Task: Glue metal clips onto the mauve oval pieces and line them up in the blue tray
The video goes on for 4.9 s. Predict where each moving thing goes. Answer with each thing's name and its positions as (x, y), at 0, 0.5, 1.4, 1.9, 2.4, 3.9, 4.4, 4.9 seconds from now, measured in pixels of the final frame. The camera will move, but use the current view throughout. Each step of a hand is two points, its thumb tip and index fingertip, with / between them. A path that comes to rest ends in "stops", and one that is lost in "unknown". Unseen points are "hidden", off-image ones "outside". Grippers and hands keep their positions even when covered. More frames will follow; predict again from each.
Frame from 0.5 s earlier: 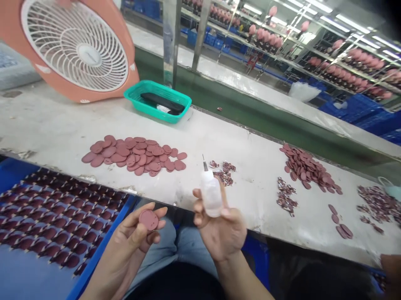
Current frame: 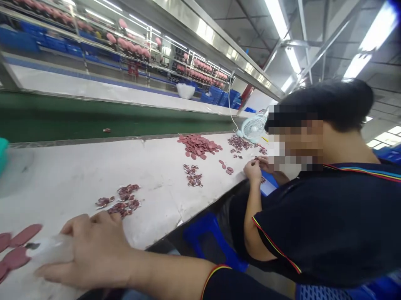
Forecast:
translucent glue bottle with needle tip: (55, 253) (45, 264) (45, 264) (45, 264) (45, 264) (75, 259) (108, 261) outside
right hand: (17, 285)/(56, 233) outside outside unknown

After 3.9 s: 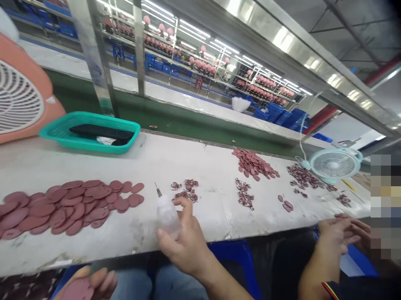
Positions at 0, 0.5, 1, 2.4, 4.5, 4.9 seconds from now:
translucent glue bottle with needle tip: (168, 217) (202, 234) (191, 288) (186, 287) (168, 170) (168, 170)
mauve oval piece: hidden (105, 295) outside outside hidden (97, 287)
right hand: (161, 237)/(168, 208) (217, 239)/(193, 221) outside/(181, 266) outside/(170, 269) (237, 121)/(230, 120) (174, 182)/(174, 175)

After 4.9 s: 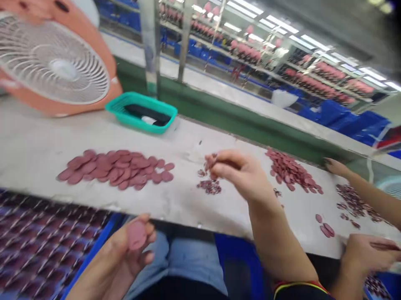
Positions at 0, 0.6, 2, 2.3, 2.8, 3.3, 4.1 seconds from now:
mauve oval piece: (137, 234) (128, 278) (136, 264) (134, 272) (128, 280) (125, 271) (117, 269)
small metal clip: (212, 169) (133, 269) (132, 276) (130, 292) outside (119, 290) (117, 279)
left hand: (124, 233)/(138, 220) (117, 273)/(138, 268) (125, 270)/(146, 251) (121, 279)/(143, 262) (109, 287)/(133, 271) (113, 275)/(130, 265) (106, 274)/(126, 260)
right hand: (208, 167)/(208, 161) (130, 293)/(126, 280) (133, 283)/(124, 285) (131, 298)/(113, 297) outside (115, 296)/(106, 296) outside/(88, 281)

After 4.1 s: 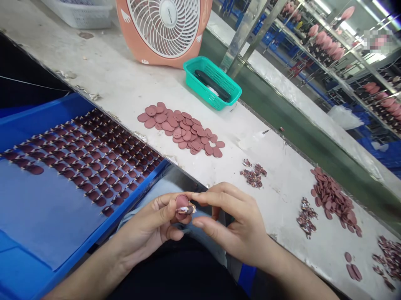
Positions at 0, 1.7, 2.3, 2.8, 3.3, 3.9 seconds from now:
translucent glue bottle with needle tip: (252, 142) (252, 142) (252, 142) (252, 142) (252, 139) (208, 174)
mauve oval piece: (182, 203) (22, 203) (45, 180) (14, 174) (48, 173) (48, 173)
small metal clip: (186, 210) (5, 200) (24, 178) (31, 174) (38, 170) (38, 170)
left hand: (182, 203)/(190, 200) (20, 192)/(11, 200) (43, 172)/(32, 173) (37, 152)/(27, 148) (150, 145)/(152, 132) (177, 184)/(178, 176)

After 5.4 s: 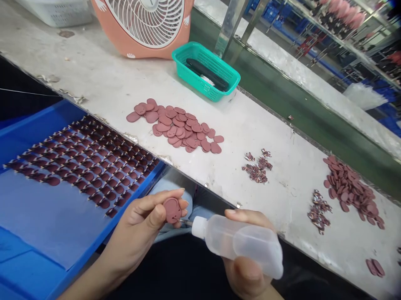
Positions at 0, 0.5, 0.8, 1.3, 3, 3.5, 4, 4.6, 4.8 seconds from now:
translucent glue bottle with needle tip: (239, 242) (237, 247) (241, 247) (237, 239) (236, 160) stops
mauve oval piece: (172, 210) (171, 209) (171, 207) (171, 206) hidden hidden (178, 196) (189, 219) (188, 220)
small metal clip: hidden hidden hidden hidden (284, 87) (286, 121) (289, 174) (214, 222) (204, 220)
right hand: (238, 271)/(232, 218) (239, 283)/(233, 222) (249, 275)/(239, 223) (226, 273)/(232, 217) (278, 104)/(279, 102) (288, 95)/(286, 98) (288, 171)/(271, 160) (206, 224)/(202, 209) (203, 221)/(193, 211)

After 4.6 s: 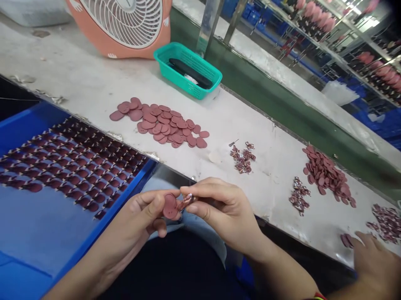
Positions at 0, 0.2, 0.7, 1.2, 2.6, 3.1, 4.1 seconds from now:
mauve oval piece: (170, 206) (169, 207) (169, 204) (169, 204) (168, 204) (164, 208) (153, 195)
small metal clip: (187, 200) (179, 200) (175, 200) (171, 202) (165, 212) (159, 216) (148, 206)
left hand: (171, 194)/(177, 210) (169, 194)/(178, 206) (171, 192)/(179, 200) (169, 192)/(176, 204) (173, 193)/(177, 209) (168, 197)/(172, 212) (137, 187)/(160, 183)
right hand: (186, 207)/(179, 193) (184, 206)/(172, 196) (180, 207)/(172, 201) (179, 207)/(169, 207) (176, 213)/(168, 211) (172, 215)/(164, 212) (161, 207)/(156, 200)

